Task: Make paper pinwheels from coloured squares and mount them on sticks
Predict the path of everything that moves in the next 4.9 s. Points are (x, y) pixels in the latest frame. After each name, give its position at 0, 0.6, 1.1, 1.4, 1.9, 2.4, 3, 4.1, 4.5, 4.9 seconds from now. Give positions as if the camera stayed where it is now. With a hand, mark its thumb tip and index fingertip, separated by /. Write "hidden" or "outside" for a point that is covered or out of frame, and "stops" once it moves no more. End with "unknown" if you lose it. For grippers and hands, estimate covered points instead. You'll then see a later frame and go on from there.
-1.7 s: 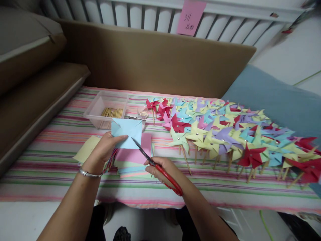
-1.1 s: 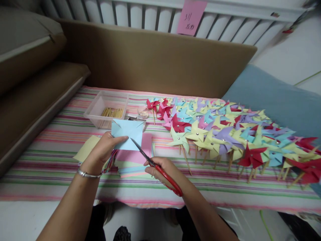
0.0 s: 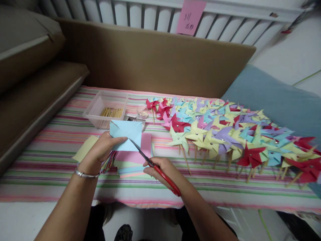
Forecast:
light blue pinwheel paper: (126, 135) (122, 133) (122, 127) (125, 129) (126, 129) (126, 130) (131, 131) (141, 142) stops
red-handled scissors: (154, 166) (153, 166) (154, 158) (154, 157) (153, 158) (147, 158) (152, 166) stops
left hand: (128, 138)/(127, 132) (126, 136)/(124, 130) (124, 132)/(124, 125) (127, 133)/(126, 123) (129, 132)/(129, 123) (128, 134)/(128, 123) (132, 136)/(133, 128) (135, 131)/(144, 133) (140, 140)/(139, 137) (141, 139)/(140, 138)
right hand: (143, 170)/(144, 169) (145, 172)/(148, 170) (160, 165)/(152, 153) (161, 167)/(152, 153) (155, 163)/(151, 153) (146, 163)/(145, 153) (151, 153)/(150, 145) (157, 150)/(150, 149) (154, 150)/(147, 149) (151, 153)/(145, 152)

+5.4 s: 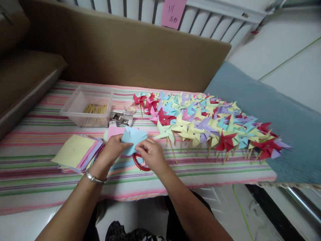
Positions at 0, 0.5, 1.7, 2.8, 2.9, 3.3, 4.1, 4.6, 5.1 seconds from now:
light blue pinwheel paper: (133, 141) (135, 142) (142, 153) (137, 139) (131, 135) (125, 135) (128, 138) (135, 141) (135, 142)
left hand: (134, 144)/(133, 141) (137, 147)/(137, 144) (143, 154)/(144, 144) (139, 139)/(137, 138) (132, 136)/(130, 135) (127, 136)/(122, 137) (130, 140)/(129, 138) (136, 145)/(135, 143) (139, 146)/(138, 144)
right hand: (137, 146)/(136, 150) (139, 145)/(140, 147) (143, 154)/(140, 138) (143, 138)/(146, 131) (145, 139)/(149, 128) (140, 147)/(132, 143) (137, 149)/(134, 149) (139, 145)/(137, 146) (140, 145)/(138, 147)

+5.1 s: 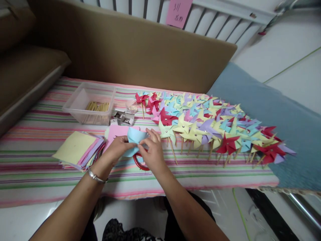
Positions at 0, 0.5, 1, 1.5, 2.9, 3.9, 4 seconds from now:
light blue pinwheel paper: (135, 141) (140, 146) (146, 147) (144, 138) (127, 136) (135, 141) (135, 141)
left hand: (139, 145)/(139, 143) (139, 150)/(141, 149) (146, 149)/(144, 143) (147, 141)/(146, 139) (129, 135)/(126, 136) (138, 144)/(137, 142) (138, 144)/(137, 142)
right hand: (140, 144)/(139, 146) (144, 146)/(146, 128) (147, 147)/(145, 129) (145, 138)/(148, 129) (138, 144)/(134, 145) (140, 143)/(139, 144) (140, 143)/(139, 144)

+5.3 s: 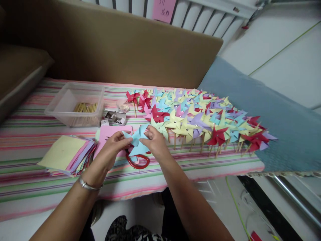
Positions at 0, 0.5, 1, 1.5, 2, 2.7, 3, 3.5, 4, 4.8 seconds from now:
light blue pinwheel paper: (137, 141) (133, 140) (118, 134) (115, 135) (120, 139) (126, 143) (127, 143) (127, 144) (127, 142) (129, 142)
left hand: (135, 138)/(132, 133) (135, 140)/(134, 137) (118, 134)/(114, 134) (116, 135)/(111, 137) (124, 138)/(122, 137) (130, 143)/(129, 142) (130, 143)/(130, 142) (131, 144)/(130, 143) (131, 141)/(127, 143) (133, 141)/(132, 139)
right hand: (140, 140)/(140, 131) (134, 138)/(136, 130) (132, 148)/(125, 138) (130, 144)/(125, 143) (131, 143)/(127, 144) (131, 142)/(130, 143) (131, 143)/(131, 144) (131, 143)/(132, 144) (131, 142)/(135, 130) (131, 143)/(132, 144)

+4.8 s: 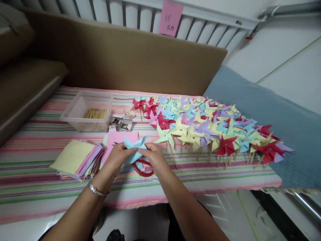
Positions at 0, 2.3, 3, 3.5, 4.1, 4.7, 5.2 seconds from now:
light blue pinwheel paper: (136, 149) hidden (116, 136) (134, 137) (128, 141) stops
right hand: (138, 149)/(138, 150) (117, 117)/(120, 121) (131, 141)/(134, 142) (141, 142)/(140, 144) (132, 145)/(131, 147) (133, 144)/(132, 145) (133, 143)/(134, 145)

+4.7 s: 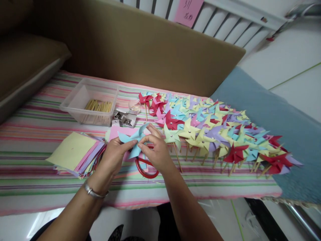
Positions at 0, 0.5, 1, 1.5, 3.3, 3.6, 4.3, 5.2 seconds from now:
light blue pinwheel paper: (136, 141) (137, 142) (139, 143) (138, 144) outside outside outside (136, 150)
left hand: (139, 140)/(138, 137) (140, 141)/(139, 140) (142, 144)/(141, 140) (141, 144)/(142, 137) outside outside outside (133, 147)/(135, 150)
right hand: (140, 144)/(139, 145) (141, 143)/(142, 145) (141, 144)/(144, 145) (141, 144)/(144, 145) (94, 106)/(88, 107) unknown

